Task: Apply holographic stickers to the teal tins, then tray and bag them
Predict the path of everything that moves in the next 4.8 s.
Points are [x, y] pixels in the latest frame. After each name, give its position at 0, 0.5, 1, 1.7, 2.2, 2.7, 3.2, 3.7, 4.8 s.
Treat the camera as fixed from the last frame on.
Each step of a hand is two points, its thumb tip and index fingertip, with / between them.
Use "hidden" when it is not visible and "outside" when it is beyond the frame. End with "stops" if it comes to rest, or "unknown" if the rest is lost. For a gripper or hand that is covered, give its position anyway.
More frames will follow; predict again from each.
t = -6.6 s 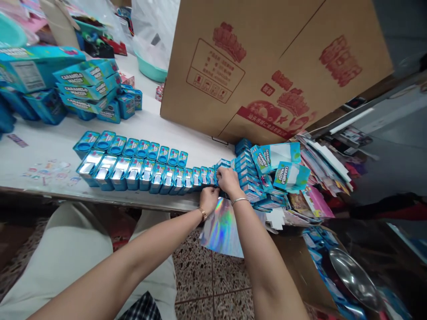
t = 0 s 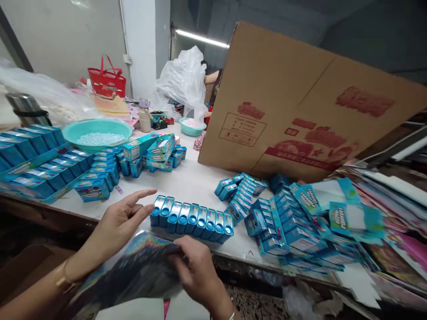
holographic sticker sheet: [130, 271] [207, 280] [209, 276] [198, 292] [190, 292] [186, 273] [183, 257] [185, 260] [185, 273]
holographic sticker strip: hidden hidden hidden hidden hidden [173, 233] [173, 218] stops
left hand: [153, 206]/[155, 192] [191, 246]/[191, 228] [197, 253]/[187, 227] [190, 246]/[193, 246] [185, 242]/[188, 243] unknown
right hand: [171, 257]/[166, 253] [226, 270]/[219, 258] [224, 271]/[215, 255] [193, 257]/[190, 248] [186, 256]/[182, 258] [176, 217]/[176, 222] [174, 208]/[173, 209] [178, 214]/[174, 206] [185, 215]/[184, 220]

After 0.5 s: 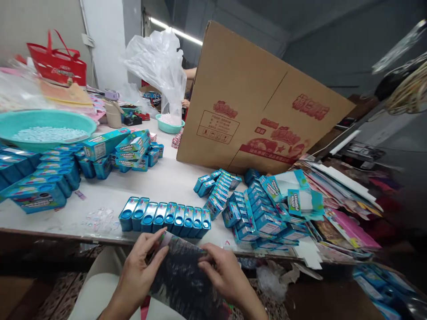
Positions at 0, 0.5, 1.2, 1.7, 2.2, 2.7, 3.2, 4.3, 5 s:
holographic sticker sheet: [183, 277] [187, 273] [175, 292] [167, 293] [162, 275] [158, 260] [161, 263] [160, 275] [170, 263]
holographic sticker strip: hidden hidden hidden hidden [147, 236] [148, 221] stops
left hand: [167, 246]/[167, 228] [174, 253]/[163, 227] [166, 246]/[170, 246] [161, 244]/[165, 244] unknown
right hand: [202, 264]/[195, 254] [201, 265]/[193, 251] [170, 257]/[167, 248] [162, 257]/[158, 260] [150, 219]/[150, 224] [149, 209]/[147, 211] [153, 215]/[148, 207] [161, 216]/[160, 221] [162, 208]/[160, 209]

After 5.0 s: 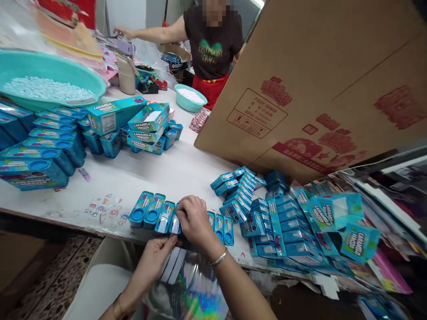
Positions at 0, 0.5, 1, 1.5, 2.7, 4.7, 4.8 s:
holographic sticker sheet: [187, 289] [186, 312] outside outside [201, 289] [144, 317] [154, 304]
left hand: [179, 237]/[177, 253] [181, 265]/[181, 251] [188, 269]/[185, 261] [187, 264]/[184, 257] [191, 236]/[190, 250] [137, 259]/[145, 264] [143, 242]/[148, 256]
right hand: [180, 212]/[179, 214] [202, 237]/[197, 236] [198, 285]/[191, 281] [195, 274]/[190, 276] [193, 214]/[190, 216] [147, 225]/[145, 233] [150, 218]/[149, 226]

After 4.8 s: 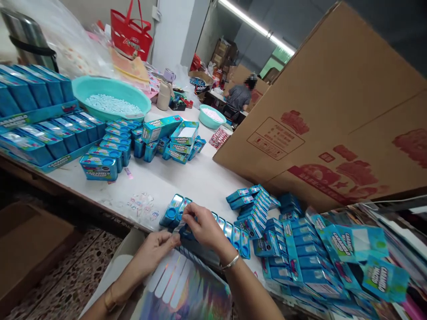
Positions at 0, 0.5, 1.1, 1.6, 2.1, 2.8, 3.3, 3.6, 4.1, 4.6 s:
holographic sticker sheet: [187, 289] [187, 273] [181, 301] [178, 317] [163, 311] [145, 300] [163, 292] [168, 273] [173, 269] [171, 285]
holographic sticker strip: [179, 228] [182, 215] stops
holographic sticker strip: hidden hidden hidden hidden hidden hidden hidden [168, 221] [171, 212] [171, 210]
left hand: [180, 234]/[179, 249] [182, 222]/[179, 237] [180, 269]/[175, 273] [185, 281]/[173, 286] [165, 260]/[166, 254] [160, 248]/[159, 251] [160, 263]/[168, 241] [171, 224]/[168, 241] [170, 217]/[163, 235] [166, 217]/[160, 231]
right hand: [185, 215]/[185, 221] [186, 205]/[185, 205] [193, 281]/[191, 270] [204, 299]/[195, 295] [200, 267]/[195, 274] [176, 269]/[171, 265] [178, 222]/[178, 228] [177, 207]/[177, 212] [177, 199]/[176, 203] [179, 198]/[176, 192]

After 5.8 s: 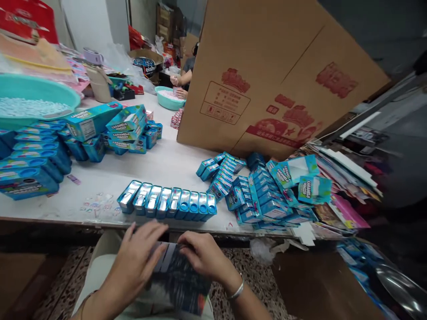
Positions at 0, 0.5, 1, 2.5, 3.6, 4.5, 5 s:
holographic sticker sheet: [175, 280] [182, 275] [183, 275] [180, 276] [190, 274] [197, 254] [190, 273]
left hand: [161, 242]/[166, 229] [187, 236]/[181, 249] [180, 232]/[182, 229] [184, 233]/[182, 232] [189, 241]/[193, 230] [197, 214]/[191, 232] [194, 233]/[194, 243]
right hand: [184, 251]/[177, 248] [198, 247]/[186, 242] [198, 237]/[193, 241] [203, 203]/[198, 201] [210, 229]/[207, 235] [195, 199]/[193, 196] [210, 230]/[205, 227]

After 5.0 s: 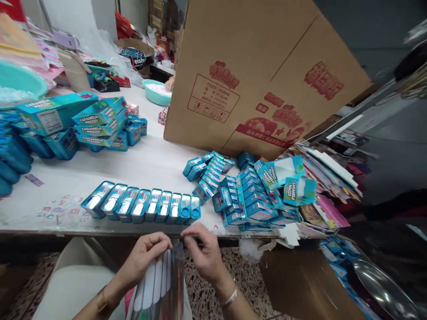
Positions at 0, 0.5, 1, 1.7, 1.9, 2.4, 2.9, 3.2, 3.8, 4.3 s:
holographic sticker sheet: [160, 286] [170, 295] [173, 288] [184, 272] [189, 264] [192, 266] [182, 288] [187, 293] [197, 280] [196, 268]
left hand: [169, 240]/[169, 250] [185, 259]/[174, 277] [185, 252]/[178, 261] [189, 223]/[185, 237] [188, 217]/[186, 231] [183, 220]/[179, 237] [180, 233]/[181, 242] [198, 253]/[195, 259] [197, 235]/[191, 246] [204, 227]/[200, 239]
right hand: [186, 237]/[181, 233] [191, 263]/[188, 266] [194, 259]/[189, 260] [189, 206]/[190, 210] [188, 201]/[187, 202] [185, 200]/[183, 197] [199, 243]/[196, 241] [203, 260]/[198, 258] [210, 246]/[206, 249] [201, 208]/[201, 212]

